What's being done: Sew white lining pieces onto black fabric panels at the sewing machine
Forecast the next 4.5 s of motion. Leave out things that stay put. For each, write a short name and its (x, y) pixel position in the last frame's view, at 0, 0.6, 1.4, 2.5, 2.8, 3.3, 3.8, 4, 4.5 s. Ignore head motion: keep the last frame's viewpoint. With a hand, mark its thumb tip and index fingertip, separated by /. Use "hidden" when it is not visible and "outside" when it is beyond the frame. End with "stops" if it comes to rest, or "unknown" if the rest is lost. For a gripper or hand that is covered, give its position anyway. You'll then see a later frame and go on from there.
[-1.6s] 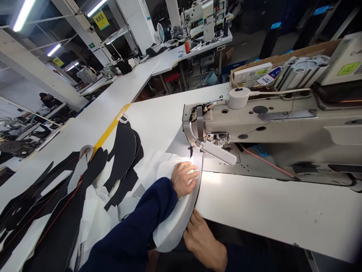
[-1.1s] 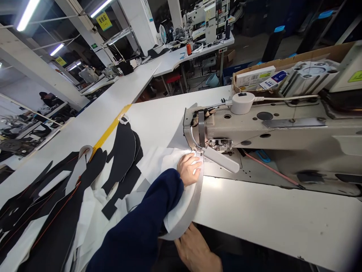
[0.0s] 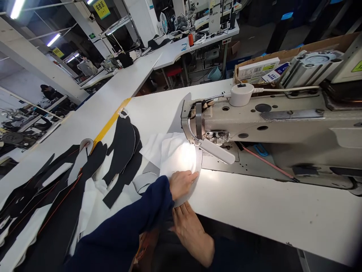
white and grey lining piece: (175, 157) (171, 146) (170, 141) (168, 138) (167, 136) (163, 139) (166, 139) (166, 138) (166, 135)
black curved fabric panel: hidden hidden (193, 173) (183, 183) (183, 182) (187, 181) (186, 184) (186, 183) (187, 175)
left hand: (192, 180)/(198, 175) (196, 162)/(198, 162) (195, 162)/(198, 158) (198, 154)/(199, 155) (194, 157)/(196, 156) (196, 153)/(194, 154) (195, 158)/(192, 161) (194, 156)/(192, 159) (195, 153)/(195, 153)
right hand: (171, 224)/(172, 205) (165, 210)/(173, 190) (173, 200)/(180, 180) (182, 188)/(188, 170) (185, 186)/(192, 168) (192, 182)/(193, 168) (191, 185)/(189, 173) (190, 184)/(189, 172) (191, 177)/(190, 165)

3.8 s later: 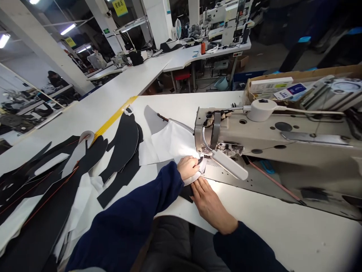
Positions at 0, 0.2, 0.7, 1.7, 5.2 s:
white and grey lining piece: (171, 142) (171, 142) (171, 139) (172, 134) hidden
black curved fabric panel: (187, 192) (187, 191) (189, 183) (192, 174) hidden
left hand: (198, 166)/(195, 169) (198, 164)/(195, 167) (199, 161)/(198, 161) (200, 153)/(200, 149) outside
right hand: (192, 194)/(191, 181) (191, 193)/(191, 180) (192, 185)/(193, 173) (194, 181)/(193, 172) (174, 195)/(168, 184)

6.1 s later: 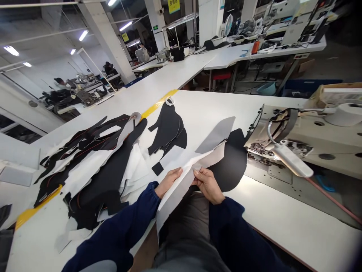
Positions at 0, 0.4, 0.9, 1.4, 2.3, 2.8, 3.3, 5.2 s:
white and grey lining piece: (189, 170) (136, 130) (193, 163) (202, 170) (208, 181) (205, 184) (208, 185) (217, 172)
black curved fabric panel: (229, 165) (210, 170) (225, 164) (228, 164) (237, 161) hidden hidden hidden
left hand: (184, 167)/(186, 174) (138, 101)/(138, 98) (214, 176)/(220, 158) (214, 159)/(216, 149) (224, 171)/(228, 165) (225, 175)/(229, 165) (227, 175)/(231, 168) (230, 195)/(234, 188)
right hand: (195, 170)/(192, 174) (211, 191)/(214, 172) (203, 201)/(202, 185) (205, 198)/(202, 194) (205, 207)/(200, 210) (210, 204)/(204, 207) (214, 202)/(208, 206) unknown

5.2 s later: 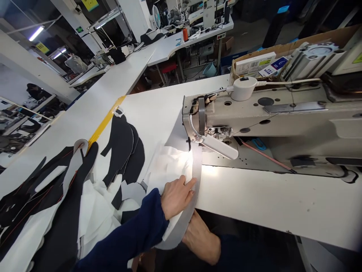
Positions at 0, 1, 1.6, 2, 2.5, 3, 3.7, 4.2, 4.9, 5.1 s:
white and grey lining piece: (175, 174) (174, 156) (173, 148) (172, 143) (176, 143) (174, 138) (172, 132) (168, 133) stops
black curved fabric panel: hidden hidden hidden hidden hidden (197, 163) (185, 176) (184, 180) (191, 180) (192, 181)
left hand: (192, 192)/(195, 181) (194, 167)/(199, 168) (195, 162)/(199, 158) (194, 157)/(197, 152) (191, 168)/(197, 162) (193, 158)/(198, 154) (196, 157)/(197, 157) (196, 153)/(199, 152) (187, 157)/(189, 158) (191, 157)/(192, 158)

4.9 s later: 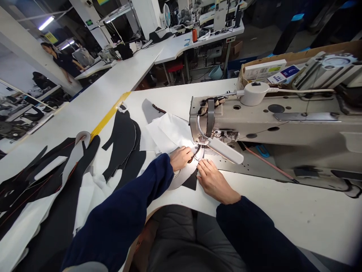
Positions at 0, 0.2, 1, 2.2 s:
black curved fabric panel: (191, 181) (192, 183) (193, 176) (197, 166)
left hand: (189, 158)/(191, 160) (193, 158)/(194, 159) (198, 152)/(195, 153) (200, 142)/(200, 141)
right hand: (198, 175)/(196, 166) (196, 180)/(196, 168) (195, 176)/(195, 165) (206, 172)/(202, 165)

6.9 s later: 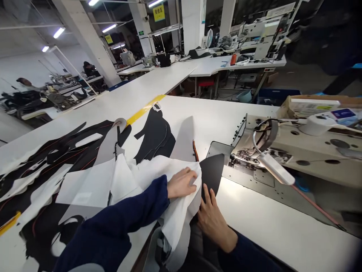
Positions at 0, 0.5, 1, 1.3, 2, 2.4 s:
white and grey lining piece: (173, 193) (174, 194) (187, 195) (190, 199) (191, 196) (193, 195)
black curved fabric panel: (210, 175) (210, 176) (217, 177) (217, 184) (216, 201) hidden
left hand: (197, 186)/(197, 181) (196, 179)/(197, 167) (210, 181)/(216, 170) (214, 181)/(212, 172) (216, 172)/(218, 169) (217, 174)/(219, 172)
right hand: (195, 215)/(191, 198) (200, 208)/(193, 195) (192, 216)/(187, 210) (198, 214)/(191, 209) (197, 214)/(194, 216) (198, 213)/(192, 213)

